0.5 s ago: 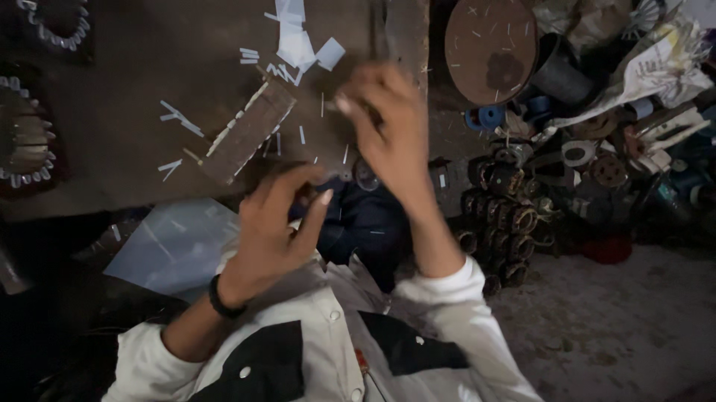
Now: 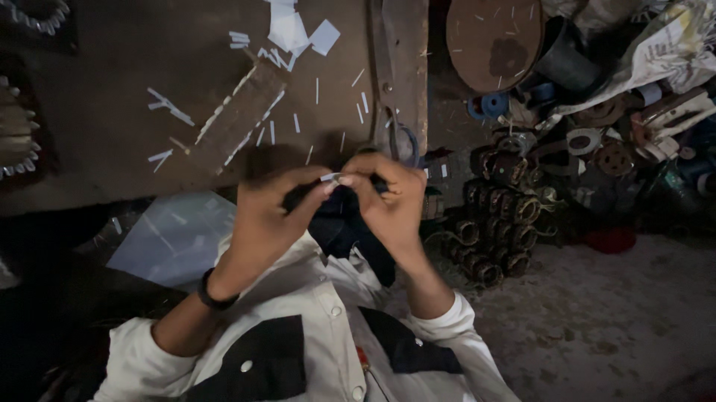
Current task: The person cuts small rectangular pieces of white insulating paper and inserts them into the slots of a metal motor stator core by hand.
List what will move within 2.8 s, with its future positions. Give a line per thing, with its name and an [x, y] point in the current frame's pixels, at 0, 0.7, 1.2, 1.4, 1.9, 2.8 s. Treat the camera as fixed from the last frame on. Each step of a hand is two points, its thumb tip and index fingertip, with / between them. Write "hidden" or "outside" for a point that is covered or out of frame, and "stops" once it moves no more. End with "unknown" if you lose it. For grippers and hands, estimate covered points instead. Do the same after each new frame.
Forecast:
metal stator core with paper-lined slots: [238, 115] [238, 115] [241, 85] [246, 85] [247, 79] [241, 94]
small folded white insulating paper: [330, 178] [300, 158] [271, 111] [274, 104] [280, 108] hidden
flat rectangular white insulating paper: [324, 37] [324, 37] [324, 37] [324, 37] [324, 37] [314, 91]
left hand: [327, 192]/[324, 177] [238, 188]/[212, 167] [186, 119]/[198, 92] [196, 120]/[206, 94] [198, 116]/[206, 95] [173, 152]/[148, 110]
right hand: [349, 175]/[350, 171] [314, 163]/[310, 153] [285, 121]/[289, 106] [286, 112]/[289, 98] [289, 122]/[298, 103] [301, 145]/[318, 101]

